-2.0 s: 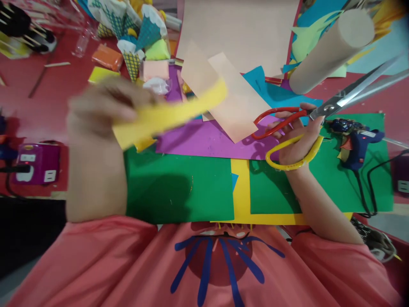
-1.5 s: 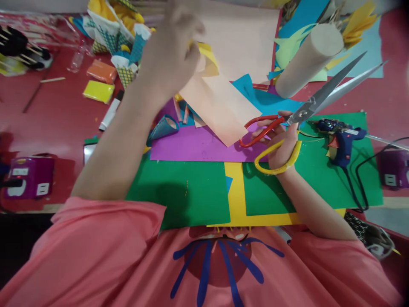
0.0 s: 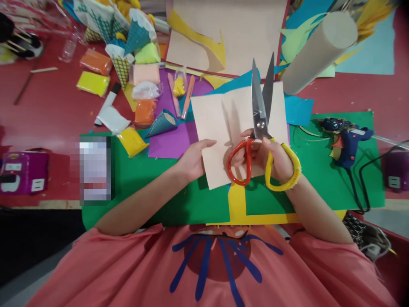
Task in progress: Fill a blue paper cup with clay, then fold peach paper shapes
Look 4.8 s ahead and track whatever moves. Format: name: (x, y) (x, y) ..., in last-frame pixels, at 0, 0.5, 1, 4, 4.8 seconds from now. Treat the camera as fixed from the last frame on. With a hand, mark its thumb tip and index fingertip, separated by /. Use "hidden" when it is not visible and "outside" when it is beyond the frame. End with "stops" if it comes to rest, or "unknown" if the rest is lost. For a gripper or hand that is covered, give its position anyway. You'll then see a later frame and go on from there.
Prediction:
scissors with red and yellow handles: (261, 130) hidden hidden (262, 184) (270, 186)
peach paper sheet: (233, 128) (188, 88) (220, 87) (210, 106) (216, 118)
left hand: (217, 140)/(224, 142) (182, 121)/(183, 117) (192, 132)/(193, 133) (194, 136)/(193, 127) (190, 129)/(190, 125)

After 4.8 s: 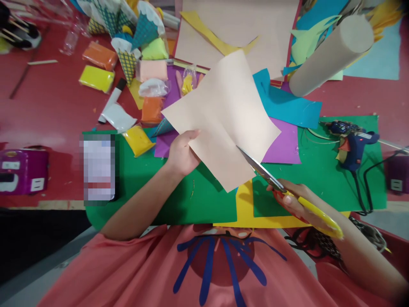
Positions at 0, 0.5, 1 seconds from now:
peach paper sheet: (225, 118) (226, 120) (230, 125)
left hand: (200, 129)/(201, 125) (202, 132)/(203, 130) (205, 136)/(207, 134)

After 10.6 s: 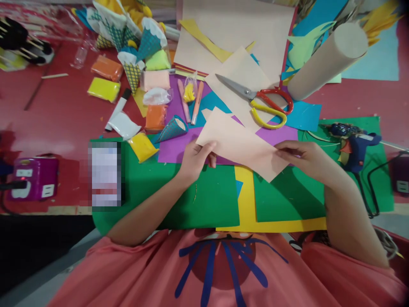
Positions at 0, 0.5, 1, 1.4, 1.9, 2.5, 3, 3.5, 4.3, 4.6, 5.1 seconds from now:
peach paper strip: (243, 144) (248, 143) (255, 144) (256, 142) (259, 142) (253, 157) (256, 155) stops
left hand: (216, 140)/(213, 151) (221, 150)/(215, 166) (230, 155)/(224, 174) (228, 158)/(229, 170) (231, 164)/(239, 155) (232, 163)/(238, 153) (231, 162)/(238, 152) (234, 167)/(238, 153) (239, 170)/(241, 152) (239, 167)/(242, 150) (240, 166)/(239, 150)
right hand: (276, 151)/(272, 153) (266, 149)/(258, 143) (232, 163)/(231, 164) (235, 155)/(234, 159) (241, 153)/(245, 161) (251, 149)/(245, 144) (243, 155)/(241, 154) (246, 148)/(244, 148) (250, 153)/(241, 150) (250, 153)/(240, 149) (249, 153)/(239, 145)

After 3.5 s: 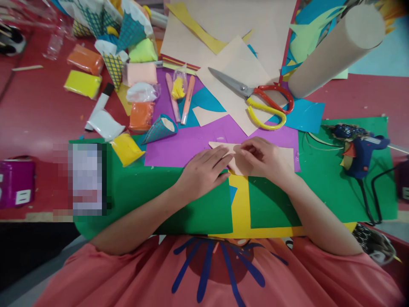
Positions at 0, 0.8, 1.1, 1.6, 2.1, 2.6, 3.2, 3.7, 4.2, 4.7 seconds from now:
left hand: (229, 171)/(232, 156) (234, 174)/(237, 154) (233, 171)/(237, 153) (235, 171)/(235, 152) (232, 175)/(234, 153) (232, 177)/(235, 153) (233, 177)/(235, 153) (229, 175)/(227, 152) (226, 176)/(227, 152) (225, 172)/(221, 150)

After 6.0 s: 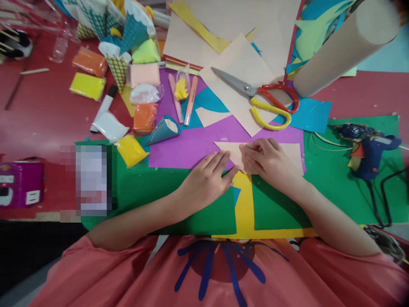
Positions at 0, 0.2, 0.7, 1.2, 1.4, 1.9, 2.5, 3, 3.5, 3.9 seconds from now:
peach paper strip: (259, 158) (259, 158) (259, 158) (259, 157) (257, 157) (259, 156) (233, 118) (233, 135) (234, 138) (235, 143)
left hand: (230, 180)/(238, 167) (228, 179)/(241, 168) (227, 165)/(221, 150) (224, 159)/(221, 147) (228, 160)/(220, 147) (230, 157)/(226, 156) (233, 154)/(231, 141) (233, 156)/(236, 142) (233, 156)/(235, 155) (233, 159)/(236, 158)
right hand: (247, 158)/(242, 151) (245, 160)/(241, 151) (240, 166)/(241, 149) (242, 167)/(245, 144) (250, 156)/(253, 143) (270, 149)/(270, 135) (249, 148)/(247, 130) (242, 155)/(239, 141) (240, 159)/(240, 136) (243, 163)/(235, 149)

